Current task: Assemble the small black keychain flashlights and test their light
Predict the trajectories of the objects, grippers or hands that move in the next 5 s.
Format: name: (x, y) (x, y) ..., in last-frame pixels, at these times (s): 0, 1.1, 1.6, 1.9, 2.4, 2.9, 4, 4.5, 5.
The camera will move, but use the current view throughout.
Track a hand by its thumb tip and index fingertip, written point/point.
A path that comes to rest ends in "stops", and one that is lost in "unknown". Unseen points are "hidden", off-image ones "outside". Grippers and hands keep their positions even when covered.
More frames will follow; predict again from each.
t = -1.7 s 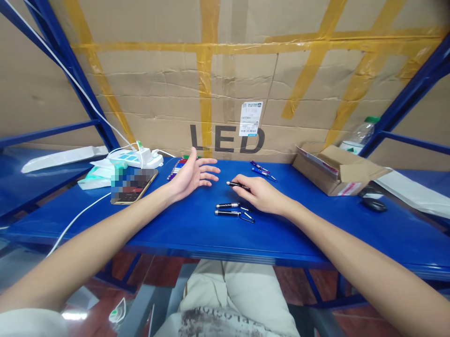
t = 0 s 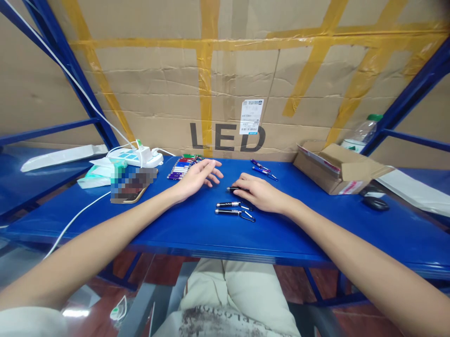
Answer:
small black keychain flashlight: (228, 204) (227, 203) (233, 183) (235, 179) (236, 187) (236, 184) (235, 190) (235, 193) (235, 193)
left hand: (218, 159)/(222, 166) (221, 164)/(222, 169) (219, 163)/(222, 168) (219, 162)/(222, 168) (201, 144)/(225, 163) (201, 145)/(225, 163) (202, 145)/(226, 164) (204, 147)/(227, 166) (206, 147)/(227, 168)
right hand: (234, 190)/(229, 191) (227, 205)/(224, 205) (232, 189)/(229, 181) (234, 185)/(227, 183) (233, 191)/(232, 194) (234, 188)/(233, 192) (231, 194)/(232, 198) (232, 197)/(232, 200) (232, 200)/(233, 199)

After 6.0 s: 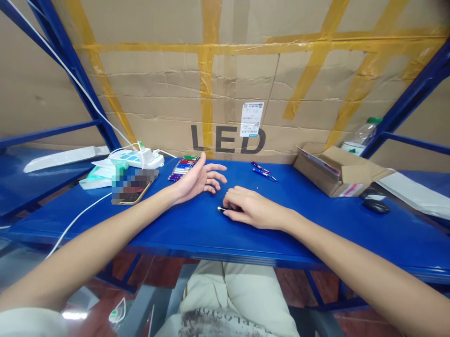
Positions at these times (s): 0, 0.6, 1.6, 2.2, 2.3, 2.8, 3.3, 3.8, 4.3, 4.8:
small black keychain flashlight: (228, 210) (235, 189) (236, 181) (234, 187) (234, 187) (234, 189) (234, 190) (236, 186) (236, 192) (236, 196)
right hand: (224, 212)/(228, 213) (229, 192)/(232, 188) (233, 185)/(229, 186) (231, 191)/(230, 196) (231, 191)/(231, 197) (231, 193)/(231, 198) (232, 195)/(231, 198) (233, 190)/(233, 194) (233, 196)/(231, 200) (229, 207)/(236, 206)

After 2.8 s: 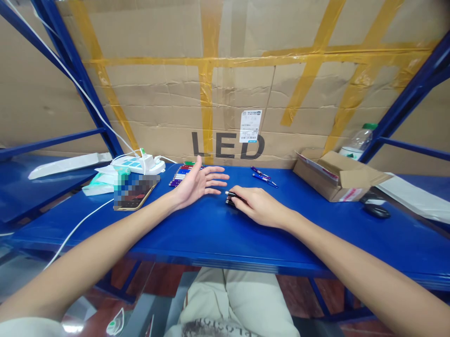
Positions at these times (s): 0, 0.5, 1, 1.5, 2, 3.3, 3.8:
small black keychain flashlight: (232, 204) (232, 204) (232, 204) (232, 204) (231, 206) (238, 212) (237, 210)
left hand: (204, 154)/(226, 170) (202, 154)/(226, 170) (203, 154)/(226, 170) (202, 152)/(225, 169) (203, 153)/(224, 170) (234, 213)/(237, 203) (234, 211)/(234, 206)
right hand: (232, 199)/(231, 204) (232, 200)/(231, 203) (234, 195)/(234, 199) (233, 202)/(231, 206) (230, 212)/(237, 211) (241, 201)/(248, 202) (242, 200)/(247, 201)

